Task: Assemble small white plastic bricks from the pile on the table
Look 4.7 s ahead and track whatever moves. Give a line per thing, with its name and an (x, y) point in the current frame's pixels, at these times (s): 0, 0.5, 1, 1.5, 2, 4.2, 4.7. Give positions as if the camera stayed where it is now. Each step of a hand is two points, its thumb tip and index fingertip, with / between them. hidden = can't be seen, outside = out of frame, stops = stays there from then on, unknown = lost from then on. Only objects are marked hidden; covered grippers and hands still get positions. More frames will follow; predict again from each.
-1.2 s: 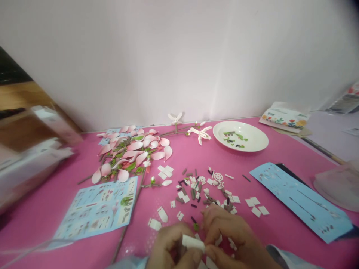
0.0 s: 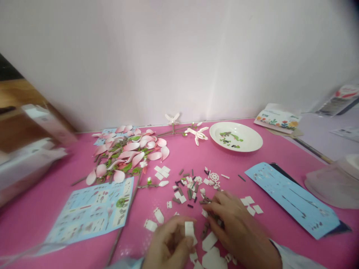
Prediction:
white curved brick petal: (190, 231) (190, 233) (188, 230) (188, 235) (187, 239) hidden hidden
small white clip plate: (205, 214) (204, 212) (198, 229) (197, 233) (196, 237) hidden hidden
left hand: (192, 235)/(195, 226) (192, 234)/(196, 238) (190, 229)/(191, 242) (196, 234)/(192, 247) (197, 239)/(193, 252) unknown
right hand: (209, 212)/(204, 215) (207, 208)/(208, 221) (200, 221)/(202, 233) (199, 226)/(201, 237) (197, 230)/(202, 241) (219, 194)/(218, 194) (213, 193)/(215, 202)

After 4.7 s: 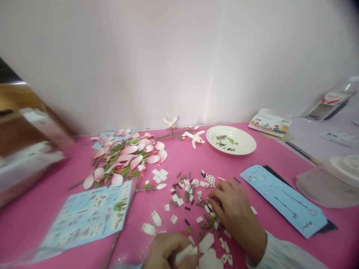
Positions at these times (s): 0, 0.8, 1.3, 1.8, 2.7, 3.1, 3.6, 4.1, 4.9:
tiny white connector brick: (210, 206) (192, 238) (191, 237) hidden hidden hidden hidden hidden hidden
right hand: (210, 195)/(212, 204) (196, 230)/(193, 241) (194, 233)/(194, 242) (195, 234)/(195, 246) (196, 234)/(194, 242) (198, 236)/(195, 244) (194, 237)/(192, 242) (194, 240)/(191, 243) (195, 236)/(195, 241)

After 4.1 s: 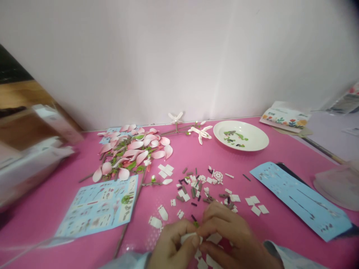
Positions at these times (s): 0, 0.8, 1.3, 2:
white curved brick petal: (191, 238) (194, 235) (179, 214) (179, 213)
left hand: (197, 234)/(200, 245) (199, 230)/(194, 247) (182, 209)/(176, 230) (183, 210)/(186, 208)
right hand: (202, 237)/(199, 240) (203, 233)/(203, 238) (203, 232)/(203, 246) (202, 231)/(200, 241)

